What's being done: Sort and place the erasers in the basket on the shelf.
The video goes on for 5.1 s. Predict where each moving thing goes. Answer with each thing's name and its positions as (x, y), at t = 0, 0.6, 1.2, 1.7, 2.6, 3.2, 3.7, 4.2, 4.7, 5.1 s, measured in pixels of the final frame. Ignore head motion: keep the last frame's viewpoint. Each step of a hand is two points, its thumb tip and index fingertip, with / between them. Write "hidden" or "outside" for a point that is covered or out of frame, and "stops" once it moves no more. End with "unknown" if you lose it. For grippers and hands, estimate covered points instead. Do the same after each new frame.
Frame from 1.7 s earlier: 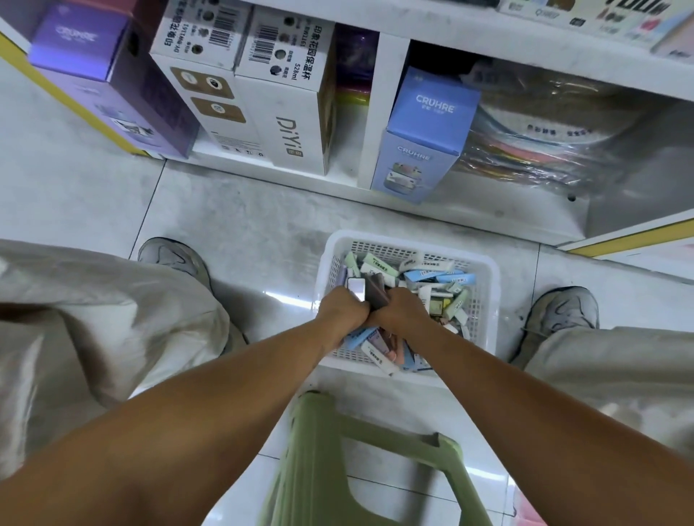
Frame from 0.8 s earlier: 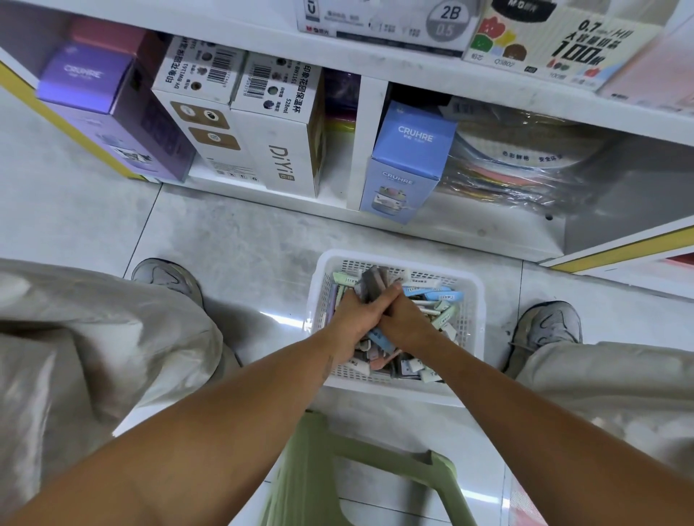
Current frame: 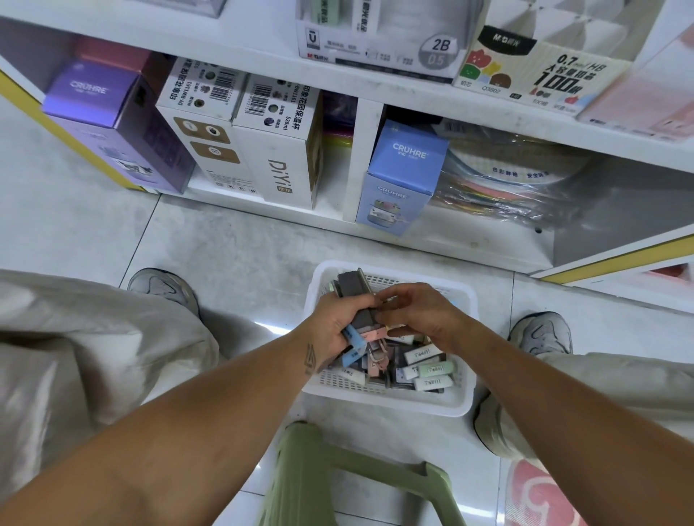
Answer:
bunch of pastel lead cases and erasers: (360, 309) (359, 296) (404, 206) outside outside outside outside outside outside outside
yellow-capped lead case: hidden (391, 280) (507, 159) outside outside outside outside stops
left hand: (383, 308)/(378, 305) (385, 298)/(384, 287) (451, 198)/(452, 193) outside outside outside outside outside outside outside
right hand: (375, 322)/(372, 302) (406, 294)/(392, 280) (572, 140)/(554, 115) outside outside outside outside outside outside outside

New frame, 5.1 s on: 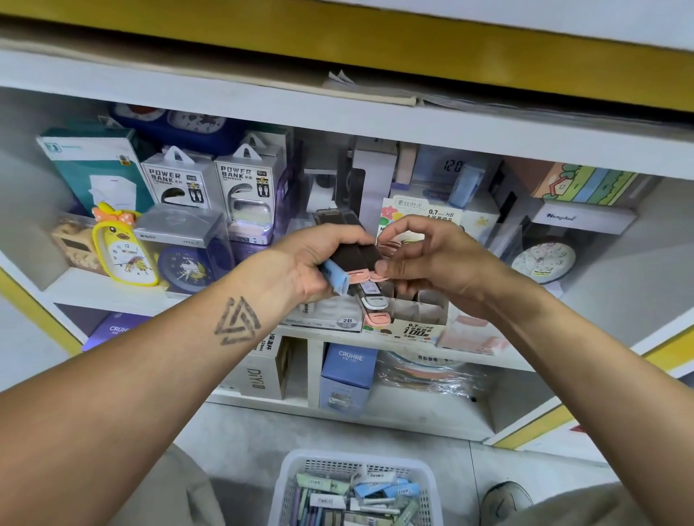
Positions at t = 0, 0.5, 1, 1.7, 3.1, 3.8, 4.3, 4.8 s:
bunch of pastel lead cases and erasers: (354, 268) (350, 269) (345, 279) (359, 285) (405, 283) (389, 282) (387, 275) (373, 277)
pink-capped lead case: (372, 261) (394, 217) (397, 247) hidden hidden hidden hidden (392, 264)
slim clear lead case: hidden hidden hidden (387, 263) (487, 242) hidden hidden hidden
white-capped lavender lead case: hidden hidden (361, 290) (373, 304) (420, 296) (403, 292) (408, 278) (454, 261)
pink-capped lead case: hidden hidden hidden (355, 277) (400, 275) (383, 273) (385, 268) (375, 269)
left hand: (377, 248)/(375, 249) (366, 252)/(369, 249) (359, 264)/(362, 257) (386, 281)/(402, 272) (429, 273)/(428, 264) (413, 269)/(415, 264) (413, 248)/(412, 249) (403, 249)/(399, 253)
right hand: (379, 271)/(380, 249) (411, 233)/(401, 210) (403, 236)/(401, 225) (393, 227)/(390, 214) (494, 232)/(492, 226) (460, 286)/(461, 254) (412, 294)/(420, 272) (473, 237)/(476, 216)

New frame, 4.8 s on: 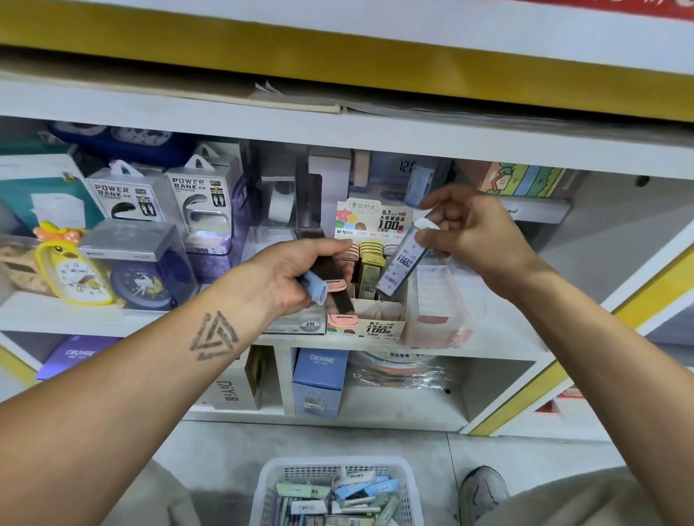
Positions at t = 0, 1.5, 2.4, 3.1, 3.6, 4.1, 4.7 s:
bunch of pastel lead cases and erasers: (327, 280) (296, 280) (293, 281) (291, 276) (293, 278) (293, 275) (269, 283)
white-capped lavender lead case: (404, 258) (386, 274) stops
pink-capped lead case: (329, 271) (347, 232) (342, 274) (341, 277) hidden hidden hidden
pink-capped lead case: (340, 306) (318, 290) (314, 287) (344, 239) (349, 265) (337, 275) (337, 275)
blue eraser: hidden hidden hidden (304, 276) (309, 276) (322, 270) (315, 257)
blue eraser: hidden hidden hidden (282, 276) (283, 280) (288, 278) (267, 286)
left hand: (354, 250)/(351, 254) (302, 267)/(301, 256) (299, 261)/(298, 250) (301, 255)/(303, 258) (297, 269)/(302, 259) (307, 262)/(313, 259) (297, 260)/(300, 248)
right hand: (419, 234)/(420, 214) (365, 242)/(358, 226) (342, 259)/(346, 262) (364, 230)/(362, 217) (354, 253)/(360, 235) (341, 280)/(323, 253) (321, 275)/(324, 259)

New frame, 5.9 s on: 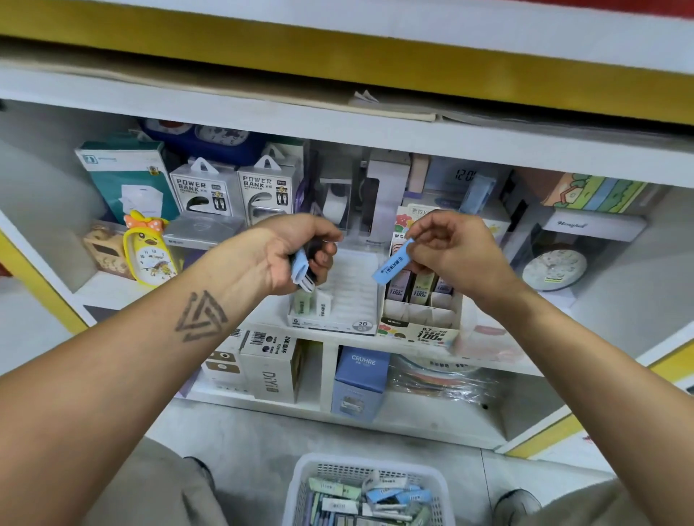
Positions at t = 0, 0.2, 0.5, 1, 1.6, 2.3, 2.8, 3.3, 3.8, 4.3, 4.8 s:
bunch of pastel lead cases and erasers: (305, 266) (306, 265) (286, 265) (288, 272) (325, 273) (308, 266) (318, 264) hidden hidden hidden hidden
blue eraser: (394, 262) (378, 277) (354, 294) (342, 308) stops
blue eraser: (299, 266) (302, 263) (281, 262) (286, 271) (335, 276) (358, 283) (348, 295) stops
white-capped lavender lead case: hidden hidden hidden hidden hidden (311, 265) (325, 263) (346, 239) (422, 264) (464, 274) (457, 280)
pale green eraser: hidden hidden hidden hidden hidden hidden (303, 272) (319, 261) (330, 261) (393, 273) (403, 272)
left hand: (340, 242)/(337, 240) (332, 240)/(331, 238) (313, 240)/(310, 238) (313, 248)/(306, 245) (315, 233)/(318, 234) (312, 245)/(320, 244) (317, 242)/(339, 250) (331, 223)/(343, 221) (353, 232)/(366, 248) (405, 260)/(408, 259) (405, 269)/(418, 259)
right hand: (412, 250)/(411, 245) (396, 266)/(393, 259) (368, 281)/(362, 276) (353, 294)/(348, 290) (339, 287)/(341, 279) (370, 278)/(363, 270) (360, 282)/(341, 276) (368, 266)/(360, 249) (453, 240)/(446, 235) (474, 256)/(472, 248) (469, 261)/(472, 263)

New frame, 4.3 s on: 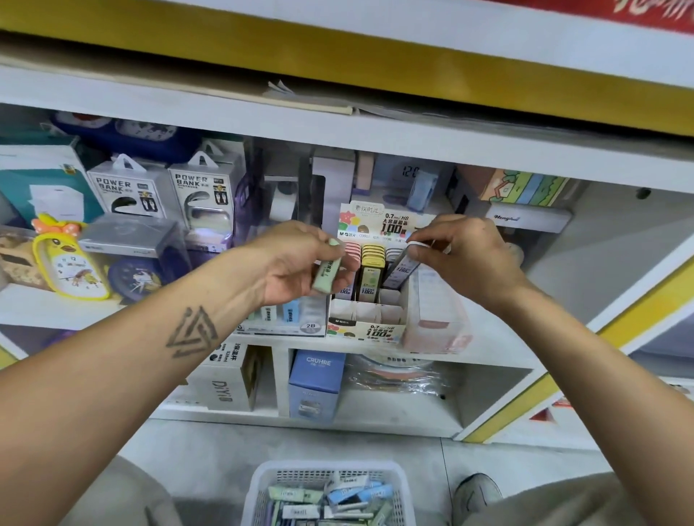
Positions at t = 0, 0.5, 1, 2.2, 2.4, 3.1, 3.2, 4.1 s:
white-capped lavender lead case: (403, 266) (399, 272) hidden (391, 276) stops
pale green eraser: (327, 268) (338, 267) (320, 264) (237, 291) (242, 295) stops
left hand: (342, 254)/(346, 254) (342, 264)/(356, 253) (322, 259)/(322, 241) (209, 312)/(247, 283) (208, 295)/(236, 276) (301, 518)/(292, 499) outside/(300, 524) outside/(344, 518)
right hand: (410, 247)/(408, 240) (408, 253)/(411, 255) (339, 250)/(340, 245) (255, 273)/(240, 270) (261, 254)/(244, 246) (370, 502)/(370, 500) (381, 524)/(382, 525) (391, 523)/(381, 515)

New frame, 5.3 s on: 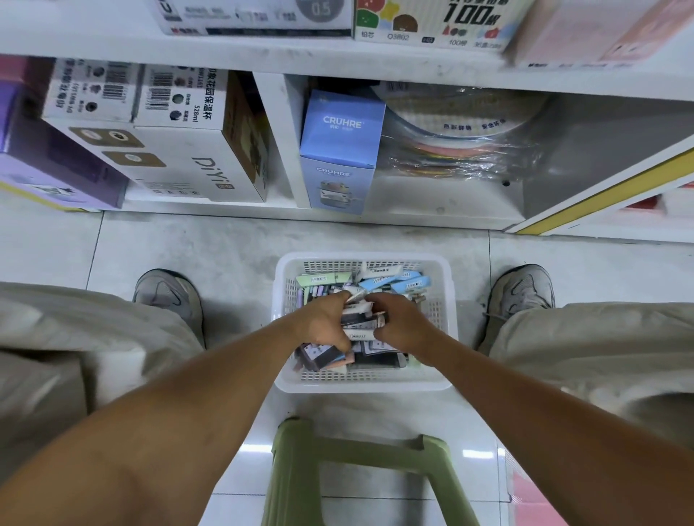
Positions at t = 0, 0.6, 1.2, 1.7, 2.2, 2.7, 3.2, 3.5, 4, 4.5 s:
bunch of lead cases with a white eraser: (349, 331) (351, 317) (372, 280) outside outside outside outside outside outside outside
yellow-capped lead case: hidden hidden hidden (528, 51) outside outside hidden hidden hidden hidden
left hand: (349, 352)/(353, 307) (364, 334)/(362, 311) (394, 310)/(404, 279) outside outside outside outside outside unknown
right hand: (380, 332)/(365, 302) (370, 321)/(378, 296) (405, 291)/(396, 263) outside unknown

